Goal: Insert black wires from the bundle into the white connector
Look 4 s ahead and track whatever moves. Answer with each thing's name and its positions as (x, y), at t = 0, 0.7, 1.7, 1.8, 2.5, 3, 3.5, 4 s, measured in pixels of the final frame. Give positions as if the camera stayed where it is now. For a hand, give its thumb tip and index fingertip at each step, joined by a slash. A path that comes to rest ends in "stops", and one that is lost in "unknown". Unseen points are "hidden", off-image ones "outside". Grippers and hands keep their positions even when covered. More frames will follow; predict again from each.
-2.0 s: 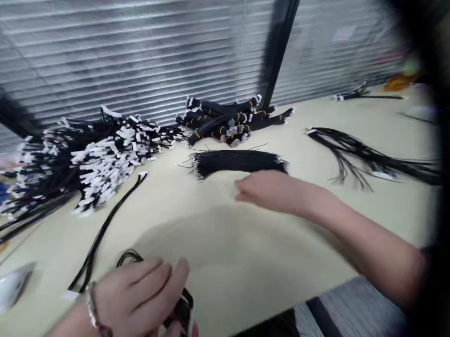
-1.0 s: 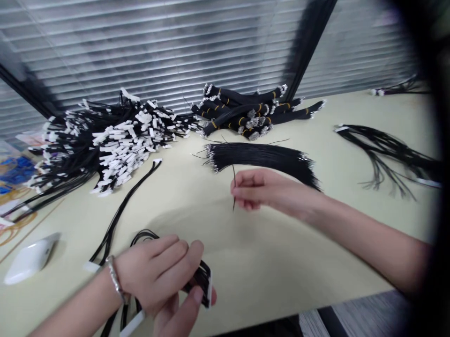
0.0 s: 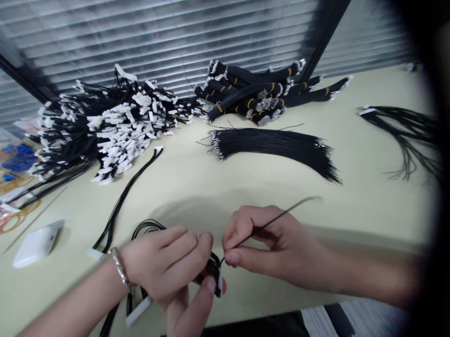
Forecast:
white connector with black wire harness: (213, 273) (213, 272) (218, 267) (218, 265) (220, 264) (219, 267) stops
single black wire: (269, 222) (277, 219) (260, 200) (262, 198) (272, 210) (269, 211) stops
left hand: (210, 269)/(196, 285) (213, 269)/(210, 268) (203, 261)/(206, 266) (202, 259)/(211, 256) (214, 266)/(210, 271) (221, 266)/(207, 268) (220, 269)/(209, 270) (213, 262)/(209, 270)
right hand: (225, 261)/(232, 256) (229, 256)/(235, 253) (222, 259)/(227, 262) (223, 257)/(227, 262) (231, 248)/(237, 256) (231, 248)/(233, 253) (230, 250)/(232, 254) (227, 254)/(234, 262)

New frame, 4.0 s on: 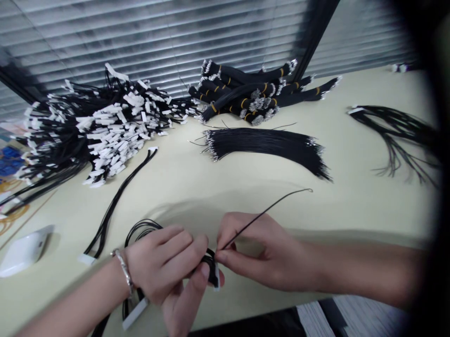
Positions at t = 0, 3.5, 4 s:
white connector with black wire harness: (212, 270) (204, 244) (205, 246)
single black wire: (262, 213) (233, 184) (232, 183)
left hand: (205, 264)/(201, 272) (209, 245)/(198, 248) (211, 246)/(200, 249)
right hand: (219, 256)/(226, 263) (285, 145)/(263, 149) (210, 143)/(211, 138)

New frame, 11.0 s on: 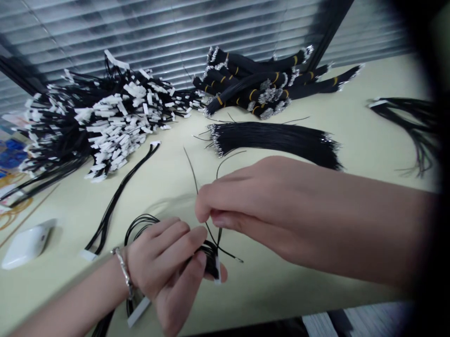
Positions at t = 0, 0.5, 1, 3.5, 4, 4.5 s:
white connector with black wire harness: hidden hidden (212, 263) (212, 268) (216, 269) (219, 287)
single black wire: hidden hidden (223, 229) (204, 188) (209, 188) (220, 202)
single black wire: (198, 197) (205, 209) (210, 218) (261, 170) (257, 193) (253, 213)

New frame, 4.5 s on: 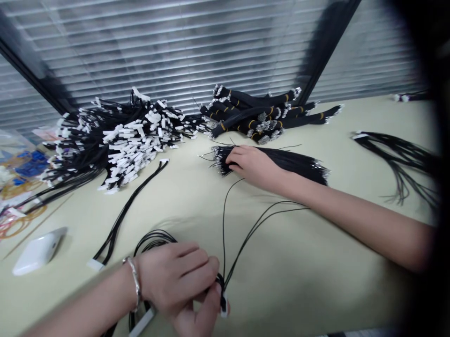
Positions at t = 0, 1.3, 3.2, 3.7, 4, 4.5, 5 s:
white connector with black wire harness: (221, 295) (214, 282) (214, 285) (215, 285) stops
single black wire: (224, 217) (216, 211) stops
single black wire: (252, 228) hidden (226, 205) (226, 206) (226, 206) (226, 205) (224, 209)
single black wire: hidden (228, 268) (228, 259) (228, 261) (227, 262) (230, 266) (237, 259)
left hand: (208, 269)/(227, 271) (206, 266)/(193, 291) (209, 258)/(201, 277) (208, 256)/(205, 283) (202, 259)/(210, 278) (203, 265)/(205, 286) (206, 263)/(214, 267)
right hand: (230, 165)/(228, 165) (228, 264)/(247, 276) (226, 265)/(232, 283) (228, 276)/(227, 290) (225, 280)/(233, 291) (226, 277)/(230, 293) (228, 268)/(239, 284)

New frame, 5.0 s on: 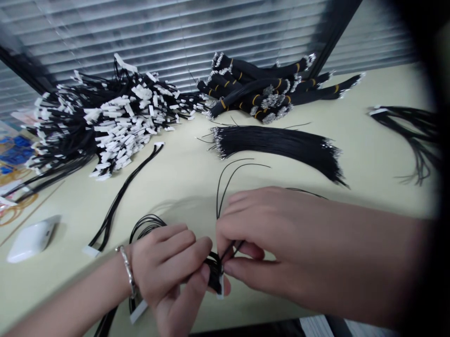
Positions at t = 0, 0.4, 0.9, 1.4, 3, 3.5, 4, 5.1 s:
white connector with black wire harness: (216, 276) (219, 285) (217, 294) (217, 294) (219, 302) (217, 310) (218, 305) (213, 302)
single black wire: (217, 194) (200, 197) (198, 201) (199, 201) (212, 195) (213, 213) (213, 212) (211, 209)
single black wire: (224, 194) (204, 197) (202, 201) (204, 201) (216, 194) (217, 215) (217, 211) (214, 209)
single black wire: hidden (241, 190) (232, 191) (236, 191) (246, 192) (250, 216) (245, 214) hidden
single black wire: (238, 248) (230, 255) (233, 257) (232, 262) (284, 205) (287, 212) (268, 209) hidden
left hand: (203, 255)/(212, 256) (194, 264)/(202, 290) (195, 274)/(196, 301) (195, 276)/(198, 301) (191, 265)/(191, 298) (194, 272)/(197, 293) (197, 268)/(191, 298) (187, 263)/(204, 280)
right hand: (227, 258)/(240, 275) (227, 266)/(244, 277) (232, 266)/(249, 283) (223, 275)/(243, 285) (205, 298)/(218, 312) (247, 162)/(258, 174) (232, 148)/(231, 152) (237, 278)/(260, 299)

